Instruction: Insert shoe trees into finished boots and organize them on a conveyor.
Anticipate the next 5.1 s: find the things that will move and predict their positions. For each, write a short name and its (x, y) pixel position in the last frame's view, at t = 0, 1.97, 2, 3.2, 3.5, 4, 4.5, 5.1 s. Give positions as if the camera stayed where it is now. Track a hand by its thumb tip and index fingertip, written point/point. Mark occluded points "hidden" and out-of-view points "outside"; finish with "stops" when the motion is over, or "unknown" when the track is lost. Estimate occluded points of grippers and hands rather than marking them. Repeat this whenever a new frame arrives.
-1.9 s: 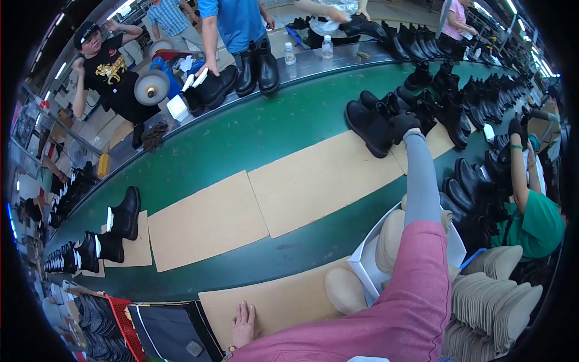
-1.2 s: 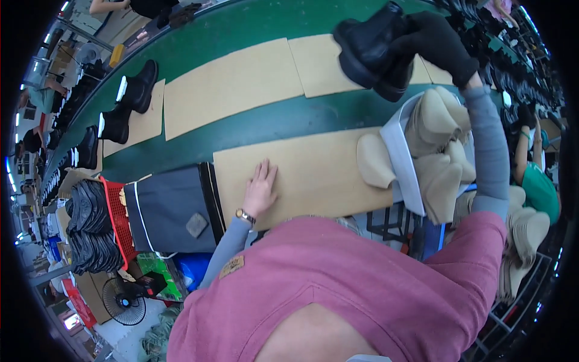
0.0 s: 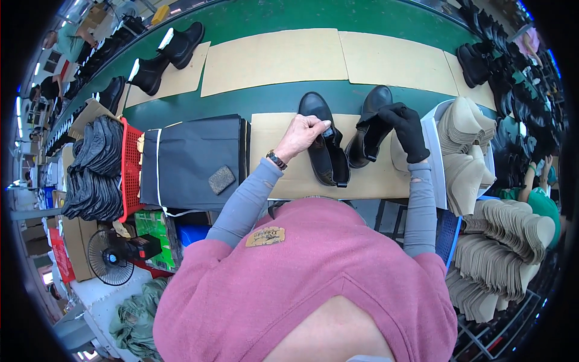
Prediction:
black ankle boot: (323, 140) (339, 138) (339, 138) (357, 159) stops
black ankle boot: (369, 127) (368, 145) (367, 145) (370, 152) stops
left hand: (329, 124)/(324, 134) (328, 135)/(335, 128) (328, 135)/(335, 129) (343, 113)/(350, 105) (362, 119)/(367, 112) (364, 126)/(369, 118) (366, 125)/(372, 118) (376, 121)/(384, 111)
right hand: (384, 113)/(381, 111) (373, 159)/(374, 141) (373, 161)/(374, 142) (455, 212)/(465, 204) (519, 269)/(525, 267) (542, 256)/(545, 251) (541, 256)/(548, 252) unknown

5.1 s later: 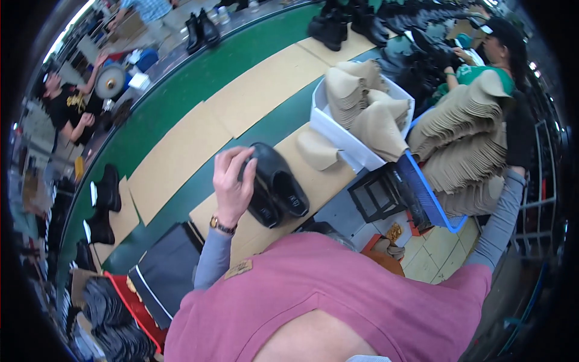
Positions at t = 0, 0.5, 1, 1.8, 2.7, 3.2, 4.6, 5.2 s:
beige paper shoe tree: (491, 88) (313, 129) (292, 142) (265, 148) (137, 279) (174, 283) (166, 280) (159, 277)
beige paper shoe tree: hidden hidden (499, 126) (528, 115) (292, 155) (277, 150) stops
black wrapping sheet: (167, 271) (167, 271) (167, 271) (167, 271) (167, 271) (167, 271) (147, 319) (131, 309)
small grey block: (200, 278) (200, 278) (200, 278) (200, 278) (200, 278) (202, 281) (209, 302) (202, 294)
left hand: (251, 163)/(250, 152) (309, 155)/(315, 140) (283, 158)/(287, 149) (269, 167)/(270, 158) (159, 289)/(150, 280) (195, 294)/(185, 286) (178, 288)/(181, 287) (166, 290)/(168, 284)
right hand: (514, 101)/(514, 90) (377, 187)/(369, 161) (515, 152)/(513, 142) (532, 160)/(539, 153) (249, 150)/(233, 137) (210, 271)/(197, 280) (220, 290)/(207, 301) (178, 287)/(174, 289)

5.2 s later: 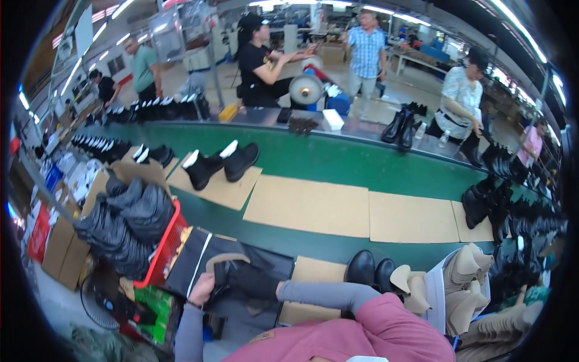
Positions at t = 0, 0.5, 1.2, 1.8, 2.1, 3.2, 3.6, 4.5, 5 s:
black ankle boot: (359, 271) (359, 271) (359, 271) (359, 271) (359, 271) (359, 271) (359, 271) (330, 272) (340, 275)
black wrapping sheet: (244, 294) (242, 287) (317, 248) (374, 282) (407, 247) (368, 246) (381, 250) (370, 296) hidden
left hand: (222, 274)/(226, 271) (226, 283)/(227, 271) (305, 260)/(313, 250) (386, 264)/(383, 223) (401, 278)/(404, 220) (391, 265)/(376, 215) (395, 246)/(391, 225) (348, 274)/(346, 272) (364, 306)/(367, 299)
right hand: (237, 285)/(230, 281) (234, 283)/(231, 274) (316, 263)/(325, 235) (378, 279)/(383, 247) (390, 277)/(396, 257) (382, 272)/(381, 247) (384, 281)/(420, 242) (371, 314)/(388, 297) (345, 306)/(345, 298)

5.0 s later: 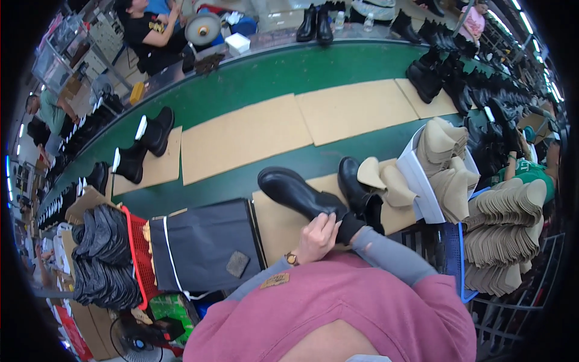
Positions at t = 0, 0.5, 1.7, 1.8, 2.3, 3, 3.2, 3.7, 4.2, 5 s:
black ankle boot: (300, 195) (303, 216) (324, 256) (324, 258) (291, 210) (302, 200) (311, 199) (316, 212) (309, 205) (295, 203)
beige paper shoe tree: (371, 174) (371, 174) (371, 174) (371, 174) (371, 174) (371, 174) (371, 174) (371, 174) (374, 167) (174, 231)
left hand: (337, 221)/(336, 213) (250, 304)/(263, 182) outside/(309, 325) outside/(329, 337) (229, 300)/(211, 154) (236, 174)/(263, 135) (277, 164)/(271, 157) (285, 190)/(283, 185) (307, 207)/(310, 193) (191, 255)/(183, 242)
right hand: (322, 227)/(317, 218) (283, 191)/(266, 175) (349, 216)/(332, 196) (348, 223)/(331, 203) (345, 217)/(326, 197) (329, 223)/(318, 200) (313, 218)/(306, 207) (393, 191)/(391, 168) (390, 172)/(387, 166) (247, 256)/(224, 253)

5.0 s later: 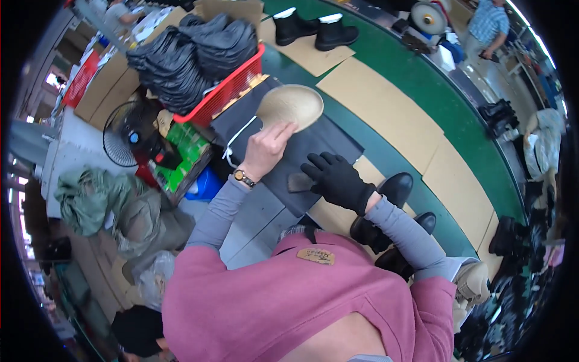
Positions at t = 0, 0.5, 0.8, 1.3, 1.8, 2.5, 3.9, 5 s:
beige paper shoe tree: (291, 109) (294, 150) (294, 149) (294, 149) (294, 145) (295, 125) hidden hidden
black wrapping sheet: (303, 149) (303, 149) (294, 172) (297, 174) (296, 169) (276, 157) (483, 203) (497, 216)
small grey block: (299, 183) (302, 194) (300, 180) (314, 195) (300, 199) hidden hidden hidden
left hand: (283, 139)/(294, 125) (277, 172)/(293, 159) (290, 184)/(293, 163) (291, 204)/(299, 180) (288, 157)/(287, 156) (272, 140)/(275, 128) (450, 192)/(457, 150) (486, 203)/(494, 150)
right hand: (316, 190)/(306, 168) (318, 200)/(302, 188) (320, 189)/(303, 176) (329, 206)/(316, 190) (319, 209)/(305, 192) (294, 155)/(294, 153) (466, 211)/(470, 198) (465, 238)/(506, 243)

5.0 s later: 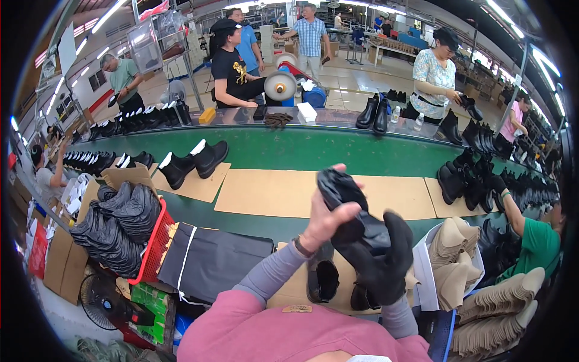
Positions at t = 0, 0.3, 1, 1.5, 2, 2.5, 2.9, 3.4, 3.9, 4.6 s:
black ankle boot: (364, 295) (364, 295) (364, 295) (364, 295) (374, 272) (365, 263) (360, 262) (362, 260) (364, 277) hidden
black wrapping sheet: (353, 215) (369, 224) (352, 220) (377, 229) (411, 278) (401, 287) (380, 280) hidden hidden hidden
left hand: (357, 208)/(341, 166) (340, 180)/(335, 156) (359, 231)/(351, 192) (376, 205)/(381, 185) (376, 287)/(377, 281) (369, 285)/(375, 285) (360, 292)/(366, 293) (368, 290)/(374, 289) (305, 301)/(355, 229) unknown
right hand: (357, 244)/(389, 218) (336, 262)/(338, 250) (351, 249)/(355, 229) (418, 255)/(402, 227) (426, 281)/(427, 276) (426, 278)/(420, 278) (374, 286)/(378, 279) (370, 287)/(373, 278) unknown

